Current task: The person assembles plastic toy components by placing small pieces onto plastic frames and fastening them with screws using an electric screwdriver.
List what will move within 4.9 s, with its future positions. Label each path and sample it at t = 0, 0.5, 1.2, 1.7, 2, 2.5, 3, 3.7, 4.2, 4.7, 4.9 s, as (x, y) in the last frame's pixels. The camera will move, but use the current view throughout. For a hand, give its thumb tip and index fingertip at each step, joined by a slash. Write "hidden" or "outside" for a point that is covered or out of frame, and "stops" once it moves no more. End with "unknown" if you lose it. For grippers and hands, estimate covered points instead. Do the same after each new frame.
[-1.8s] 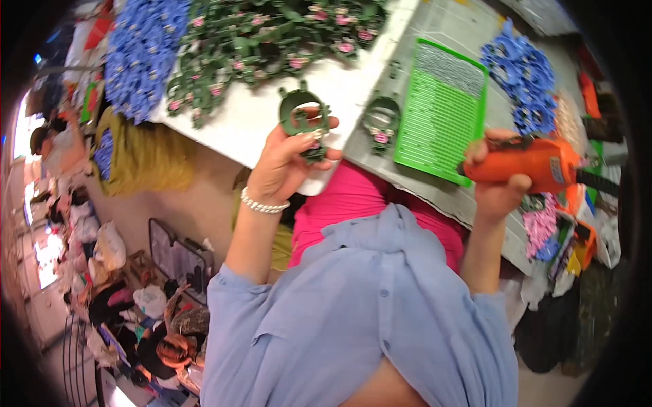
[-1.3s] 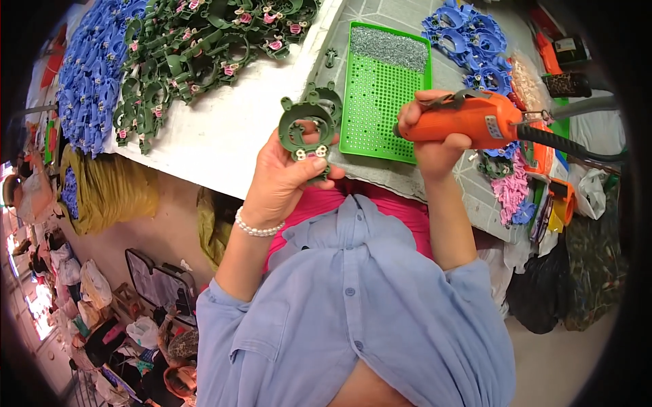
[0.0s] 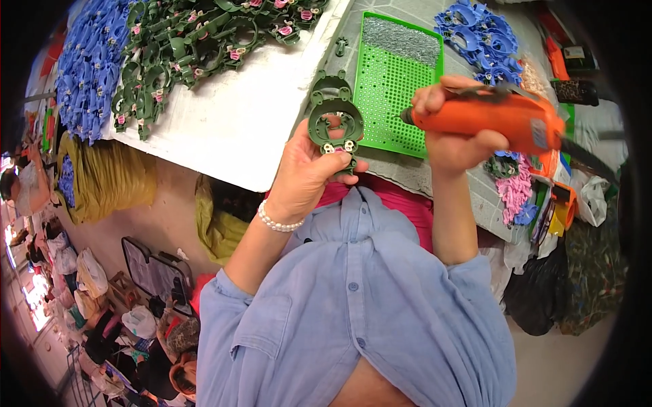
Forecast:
orange electric screwdriver: (487, 117) (492, 190) (475, 191) (483, 118) (461, 99) (456, 93) (505, 145) (469, 187) (496, 201) (488, 153) (485, 139)
green plastic toy frame: (335, 128) (349, 131) (351, 131) (350, 131) (351, 131) (351, 132) (358, 131) (365, 132) (353, 125) (155, 177) (228, 186)
left hand: (347, 154)/(340, 119) (358, 155)/(346, 123) (364, 150)/(349, 125) (361, 147)/(350, 127) (360, 148)/(352, 130) (359, 150)/(351, 130) (367, 152)/(354, 126) (374, 155)/(360, 129) (362, 148)/(345, 120) (167, 185)/(159, 176) (233, 187)/(231, 184)
right hand: (509, 159)/(443, 75) (529, 267)/(468, 134) (507, 259)/(438, 130) (509, 161)/(441, 80) (473, 122)/(420, 71) (467, 114)/(419, 69) (537, 217)/(478, 90) (509, 258)/(432, 136) (530, 284)/(489, 154) (542, 214)/(471, 109) (540, 192)/(462, 96)

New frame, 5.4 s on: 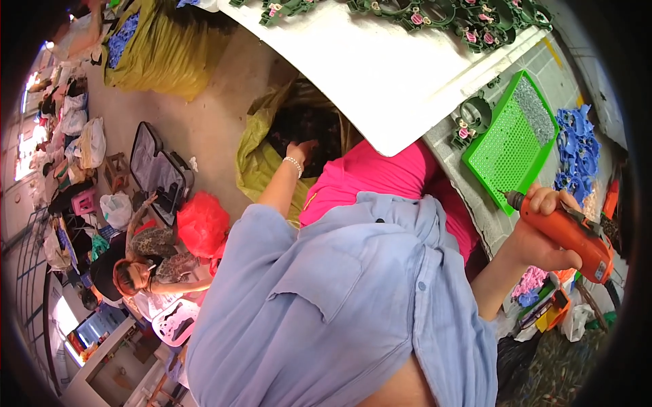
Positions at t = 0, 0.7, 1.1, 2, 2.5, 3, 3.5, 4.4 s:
orange electric screwdriver: (565, 230) (560, 221) (561, 219) (563, 218) (565, 219) (573, 207) (562, 183) (561, 181)
green plastic toy frame: (288, 1) (288, 1) outside (392, 53) (386, 68) (399, 84) (471, 137) (472, 139)
left hand: (315, 140)/(307, 140) (270, 26)/(248, 13) (292, 21)/(270, 1) (370, 64)/(348, 39) (371, 83)/(359, 52) (380, 97)/(393, 61) (461, 156)/(462, 123) (465, 168)/(466, 126)
right hand: (575, 282)/(569, 193) (565, 247)/(554, 182) (565, 244)/(553, 181) (568, 245)/(554, 177) (570, 245)/(555, 178) (574, 230)/(555, 166) (564, 201)/(546, 143) (563, 197)/(543, 145)

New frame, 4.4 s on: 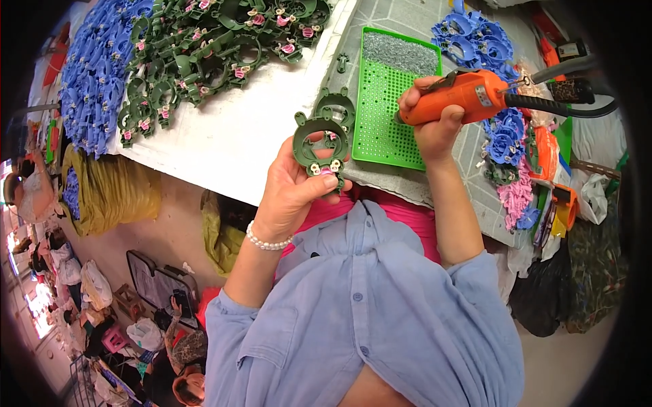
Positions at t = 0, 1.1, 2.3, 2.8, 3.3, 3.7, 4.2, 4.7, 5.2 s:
orange electric screwdriver: (455, 100) (485, 192) (495, 148) (456, 108) (453, 105) (451, 104) (494, 157) (455, 200) (444, 204)
green plastic toy frame: (320, 148) (334, 147) (347, 148) (350, 148) (348, 151) (353, 154) (360, 152) stops
left hand: (334, 175)/(323, 133) (348, 170)/(334, 139) (359, 170)/(340, 140) (359, 168)/(342, 140) (358, 171)/(345, 143) (362, 171)/(346, 145) (371, 174)/(352, 149) (369, 175)/(355, 154) (373, 171)/(357, 156)
right hand: (462, 116)/(418, 80) (527, 264)/(458, 133) (531, 209)/(458, 99) (478, 130)/(419, 82) (468, 126)/(415, 82) (466, 121)/(414, 83) (537, 220)/(467, 105) (504, 261)/(416, 156) (492, 268)/(405, 166)

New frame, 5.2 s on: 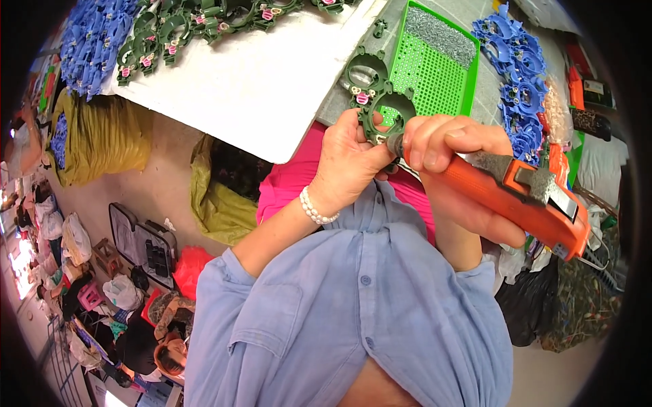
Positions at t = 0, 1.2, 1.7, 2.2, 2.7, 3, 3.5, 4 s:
orange electric screwdriver: (494, 190) (501, 128) (503, 133) (503, 130) (501, 126) (496, 124) (502, 124) (504, 126)
green plastic toy frame: (391, 116) (265, 184) hidden hidden hidden hidden hidden hidden
green plastic toy frame: (129, 59) (129, 59) (129, 59) (129, 59) (129, 59) (129, 59) (129, 58) (109, 71)
left hand: (401, 142)/(384, 123) (264, 172)/(262, 173) (207, 177)/(186, 176) (200, 176)/(179, 170) (143, 115)/(135, 111) (123, 69)/(114, 65) (137, 66)/(128, 66) (122, 78)/(110, 67)
right hand: (522, 266)/(468, 140) (545, 169)/(479, 86) (548, 170)/(481, 90) (533, 162)/(478, 92) (521, 151)/(476, 95) (515, 147)/(469, 92) (521, 146)/(475, 92) (523, 149)/(479, 93)

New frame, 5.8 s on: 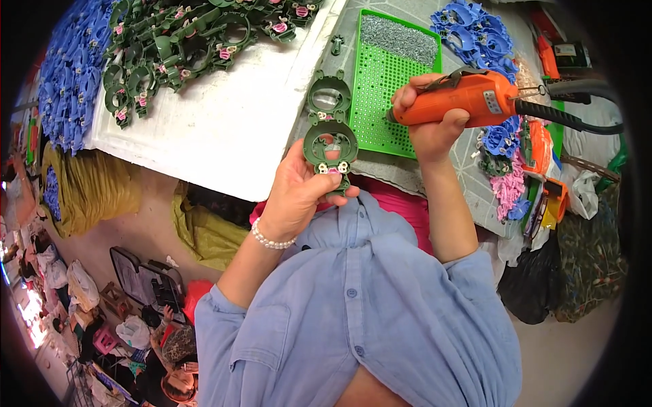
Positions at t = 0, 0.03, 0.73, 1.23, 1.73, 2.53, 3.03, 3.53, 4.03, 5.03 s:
orange electric screwdriver: (453, 102) (453, 102) (496, 177) (469, 190) (464, 193) (476, 130) (469, 134) (483, 140) (479, 227) (507, 211)
green plastic toy frame: (331, 151) (331, 150) (339, 143) (342, 144) (339, 145) (339, 152) (343, 151) (349, 153) (359, 155) (334, 163)
left hand: (339, 176)/(334, 140) (339, 176)/(334, 140) (348, 166)/(338, 136) (351, 167)/(340, 139) (352, 166)/(336, 138) (352, 164)/(342, 142) (356, 165)/(345, 143) (358, 174)/(347, 146) (367, 177)/(353, 142) (337, 189)/(319, 146)
right hand: (470, 122)/(413, 76) (470, 122)/(413, 76) (531, 252)/(470, 120) (492, 247)/(422, 137) (498, 256)/(417, 146) (495, 158)/(434, 95) (482, 159)/(429, 101) (506, 174)/(445, 103) (508, 297)/(450, 183) (541, 273)/(501, 163)

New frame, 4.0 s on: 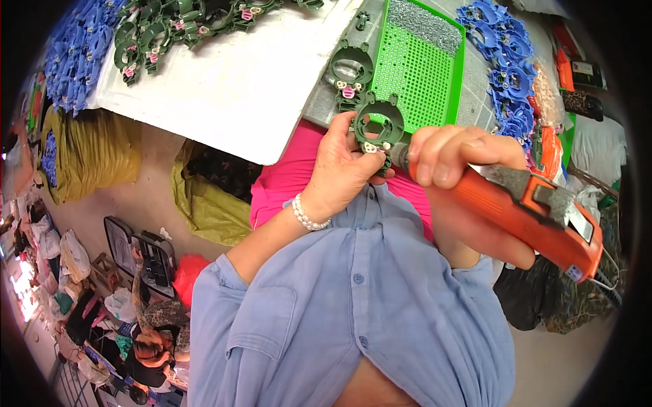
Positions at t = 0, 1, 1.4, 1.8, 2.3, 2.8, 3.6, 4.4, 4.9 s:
orange electric screwdriver: (507, 203) (529, 195) (503, 145) (502, 135) (502, 136) (500, 135) (500, 131) (507, 111) (490, 109)
green plastic toy frame: (378, 128) (356, 129) (146, 182) (260, 185) hidden hidden hidden hidden hidden
green plastic toy frame: (127, 58) (127, 58) (127, 58) (127, 58) (127, 58) (127, 58) (130, 61) (328, 140) (356, 136)
left hand: (383, 152)/(371, 116) (353, 159)/(337, 114) (167, 185)/(148, 173) (258, 177)/(255, 172) (233, 173)/(231, 176) (168, 161)/(158, 159) (139, 69)/(128, 68) (337, 162)/(340, 123) (370, 161)/(366, 129)
right hand: (527, 283)/(485, 151) (554, 266)/(529, 144) (541, 191)/(484, 100) (536, 170)/(475, 92) (537, 169)/(478, 93) (521, 164)/(473, 96) (514, 157)/(471, 95) (520, 137)/(461, 73) (500, 132)/(449, 71)

